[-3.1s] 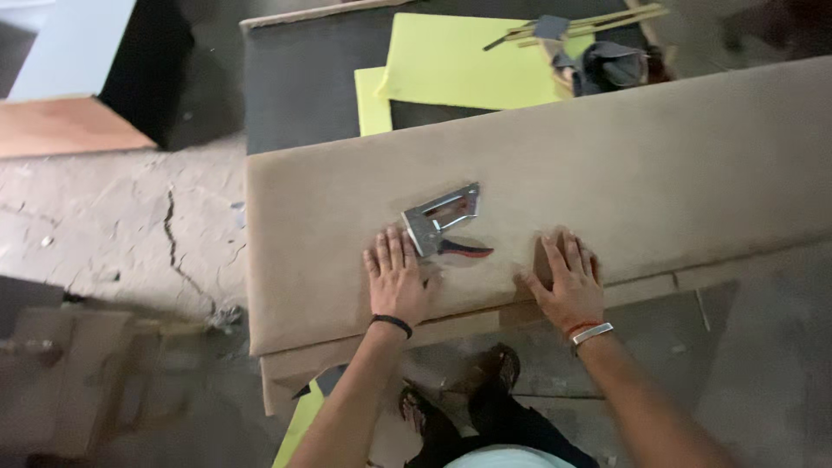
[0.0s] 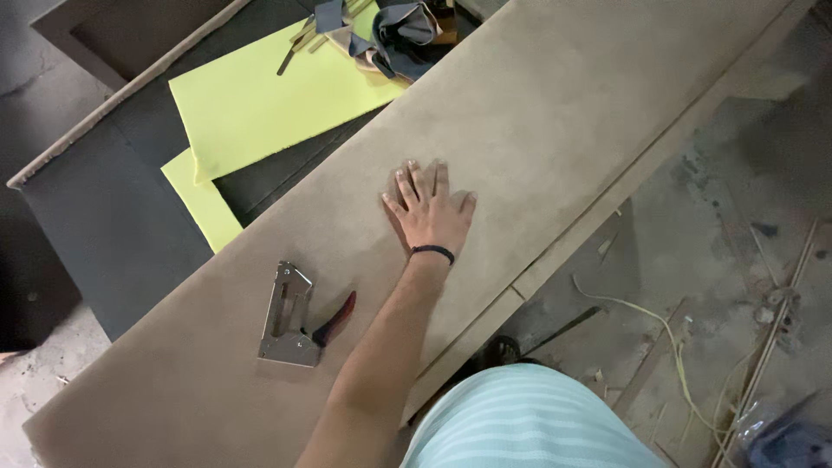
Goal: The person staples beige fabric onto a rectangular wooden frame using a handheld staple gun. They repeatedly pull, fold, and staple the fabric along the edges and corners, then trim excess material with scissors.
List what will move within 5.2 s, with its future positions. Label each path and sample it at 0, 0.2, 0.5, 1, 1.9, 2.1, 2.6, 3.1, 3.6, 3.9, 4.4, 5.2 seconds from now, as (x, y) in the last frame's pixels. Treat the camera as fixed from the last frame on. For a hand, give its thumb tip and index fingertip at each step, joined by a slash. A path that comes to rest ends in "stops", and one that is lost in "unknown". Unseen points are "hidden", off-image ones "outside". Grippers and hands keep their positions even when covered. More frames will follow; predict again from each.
left hand: (472, 198)/(438, 163) (474, 197)/(440, 161) (473, 198)/(438, 163) (509, 179)/(489, 143) (678, 25)/outside outside outside outside outside outside outside outside

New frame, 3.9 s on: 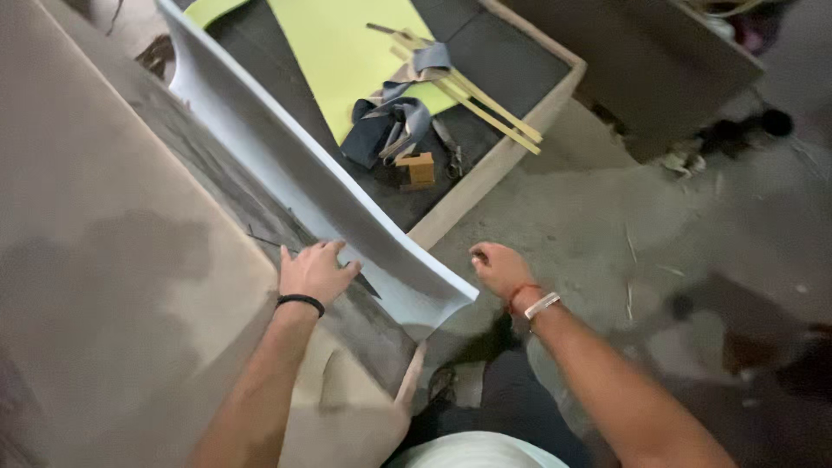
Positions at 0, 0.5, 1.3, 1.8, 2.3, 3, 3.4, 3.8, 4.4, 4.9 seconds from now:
large metal scissors: (450, 147) (443, 150) (436, 147) (311, 317) outside outside outside outside outside outside
left hand: (358, 265)/(342, 244) (434, 224)/(422, 227) (426, 247)/(417, 244) (316, 364)/(310, 344) outside outside outside outside outside outside
right hand: (473, 261)/(472, 252) (441, 175)/(444, 166) (431, 154)/(436, 160) (357, 344)/(361, 333) outside outside outside outside outside outside

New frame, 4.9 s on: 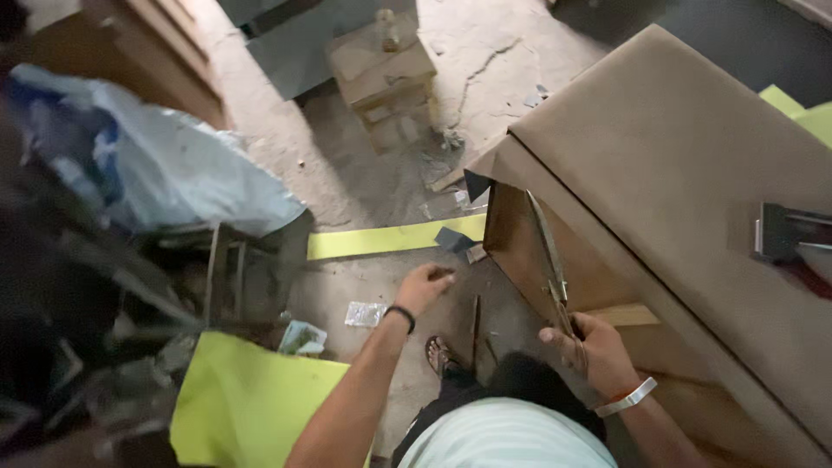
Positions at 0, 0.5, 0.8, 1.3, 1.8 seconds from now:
large metal scissors: (556, 283) (504, 285) (469, 290) (435, 249) (463, 231)
beige upholstery fabric: (709, 221) (709, 221) (670, 216) (590, 242) (609, 250)
left hand: (452, 279)/(451, 273) (475, 185)/(476, 182) (463, 197)/(471, 195) (436, 206)/(446, 209) (441, 210)/(454, 208)
right hand: (542, 333)/(558, 343) (484, 302)/(504, 313) (441, 308)/(465, 318) (399, 245)/(397, 265) (419, 236)/(417, 257)

